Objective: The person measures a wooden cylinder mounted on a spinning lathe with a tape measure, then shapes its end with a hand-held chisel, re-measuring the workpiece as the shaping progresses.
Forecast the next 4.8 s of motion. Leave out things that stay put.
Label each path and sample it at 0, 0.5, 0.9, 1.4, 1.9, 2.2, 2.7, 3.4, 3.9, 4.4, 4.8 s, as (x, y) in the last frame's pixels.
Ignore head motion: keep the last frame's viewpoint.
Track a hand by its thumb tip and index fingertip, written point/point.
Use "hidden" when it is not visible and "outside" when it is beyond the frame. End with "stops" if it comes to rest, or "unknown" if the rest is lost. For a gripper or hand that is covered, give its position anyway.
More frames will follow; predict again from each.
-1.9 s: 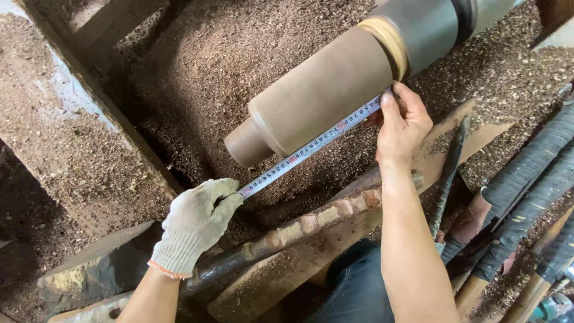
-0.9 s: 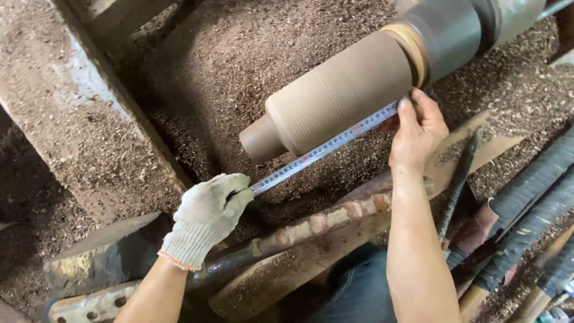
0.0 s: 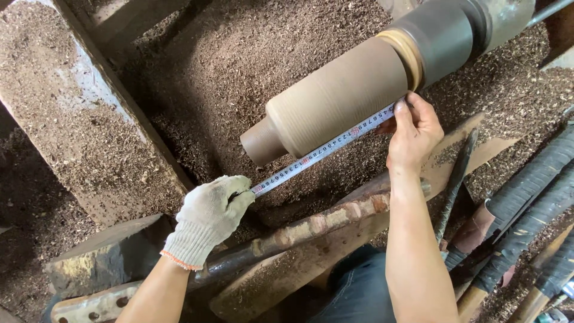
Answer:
white measuring tape strip: (316, 155) (316, 152) (317, 156) (510, 134) outside outside stops
long chisel with black-wrapped handle: (441, 247) (441, 247) (441, 247) (441, 247) (441, 247) (419, 237) (434, 246) outside outside outside outside
left hand: (253, 195)/(249, 185) (252, 194)/(248, 184) (254, 197)/(251, 186) outside unknown
right hand: (402, 102)/(405, 91) (402, 101)/(406, 89) (406, 98)/(409, 87) (559, 270)/(552, 267) (485, 300)/(520, 315) (394, 270)/(427, 262) (405, 285)/(430, 279) outside outside outside outside

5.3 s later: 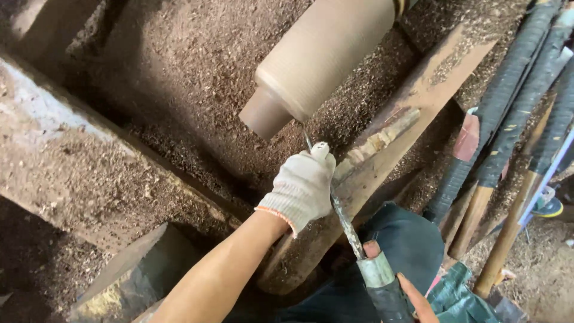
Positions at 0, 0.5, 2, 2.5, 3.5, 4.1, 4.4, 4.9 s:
long chisel with black-wrapped handle: (380, 281) (378, 277) (379, 274) (379, 273) (381, 273) (381, 268) (386, 269) (396, 260)
left hand: (323, 186)/(325, 164) (320, 189)/(323, 171) (323, 187)/(322, 169) (318, 187)/(319, 172) (319, 188)/(319, 172) (318, 189)/(318, 177) stops
right hand: (398, 300)/(396, 275) (394, 308)/(398, 276) (393, 305)/(389, 279) (392, 297)/(388, 271) (376, 294)/(387, 255) (387, 278)/(388, 251) (388, 274)/(392, 248) (403, 268)/(401, 236)

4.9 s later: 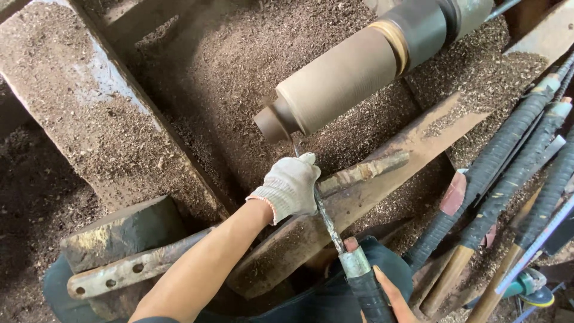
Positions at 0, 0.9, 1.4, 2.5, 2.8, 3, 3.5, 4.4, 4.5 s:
long chisel with black-wrapped handle: (359, 273) (374, 251) (376, 247) (354, 277) (352, 278) (352, 278) (351, 272) (360, 265) (361, 262)
right hand: (372, 305)/(376, 272) (391, 286)/(388, 244) (391, 283)/(391, 238) (358, 321)/(371, 275) (357, 322)/(368, 278) (361, 319)/(368, 279) outside/(370, 273) (370, 315)/(376, 264) (376, 308)/(378, 261)

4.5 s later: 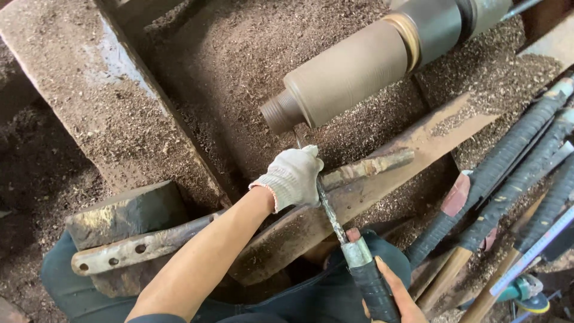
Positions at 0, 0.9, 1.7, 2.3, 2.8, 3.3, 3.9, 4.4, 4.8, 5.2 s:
long chisel with black-wrapped handle: (360, 263) (375, 247) (348, 270) (343, 267) (354, 261) (367, 249) (365, 254) (349, 273) (343, 275) (341, 273)
left hand: (311, 197)/(310, 178) (313, 200)/(306, 179) (310, 198)/(312, 180) (302, 199)/(303, 178) (301, 201)/(298, 181) (302, 200)/(297, 181) (307, 198)/(306, 179) (311, 200)/(315, 171) (307, 204)/(314, 179) (303, 200)/(311, 180)
right hand: (371, 308)/(376, 263) (398, 302)/(387, 237) outside/(365, 267) (343, 320)/(360, 264) (365, 308)/(372, 256) (386, 280)/(383, 240) (380, 313)/(380, 246) outside/(369, 268) outside/(362, 271) outside/(360, 272)

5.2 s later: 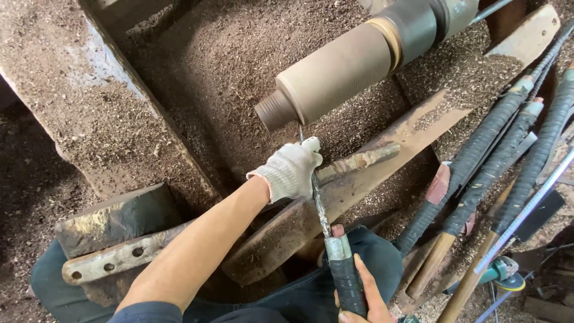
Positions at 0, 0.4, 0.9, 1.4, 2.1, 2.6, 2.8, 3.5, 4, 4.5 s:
long chisel with black-wrapped handle: (341, 258) (346, 254) (357, 246) (363, 239) (368, 233) (353, 248) (343, 255) (347, 259) (350, 251) (352, 243)
left hand: (302, 190)/(309, 171) (301, 191)/(304, 167) (301, 184)/(301, 171) (303, 188)/(300, 168) (306, 192)/(299, 170) (302, 195)/(299, 172) (299, 197)/(298, 174) (303, 192)/(304, 171) (295, 194)/(291, 176) (291, 197)/(284, 176)
right hand: (341, 311)/(357, 258) (348, 307)/(361, 251) (368, 299)/(372, 241) (379, 286)/(377, 232) (387, 271)/(380, 221) (367, 297)/(371, 241) (356, 308)/(364, 248) (353, 311)/(363, 252) (364, 297)/(365, 239) (369, 271)/(366, 227)

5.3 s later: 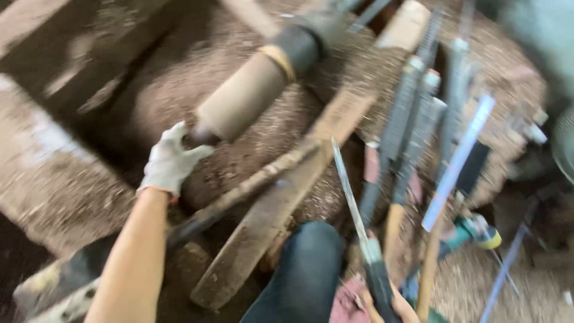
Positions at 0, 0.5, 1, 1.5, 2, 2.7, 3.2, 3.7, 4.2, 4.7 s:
white measuring tape strip: (458, 163) (458, 163) (466, 180) (466, 150) (170, 208) (226, 141) (225, 143) (226, 139) stops
long chisel with black-wrapped handle: (374, 260) (332, 229) (347, 147) stops
left hand: (211, 149)/(181, 121) (207, 167)/(180, 138) (205, 170)/(186, 151) (193, 167)/(167, 142) (180, 200)/(181, 190) (211, 163)/(209, 160) stops
right hand: (382, 314)/(358, 299) (327, 248)/(317, 240) (421, 253)/(430, 257) (422, 207)/(425, 203) (305, 177)/(301, 174) (293, 97)/(300, 85) stops

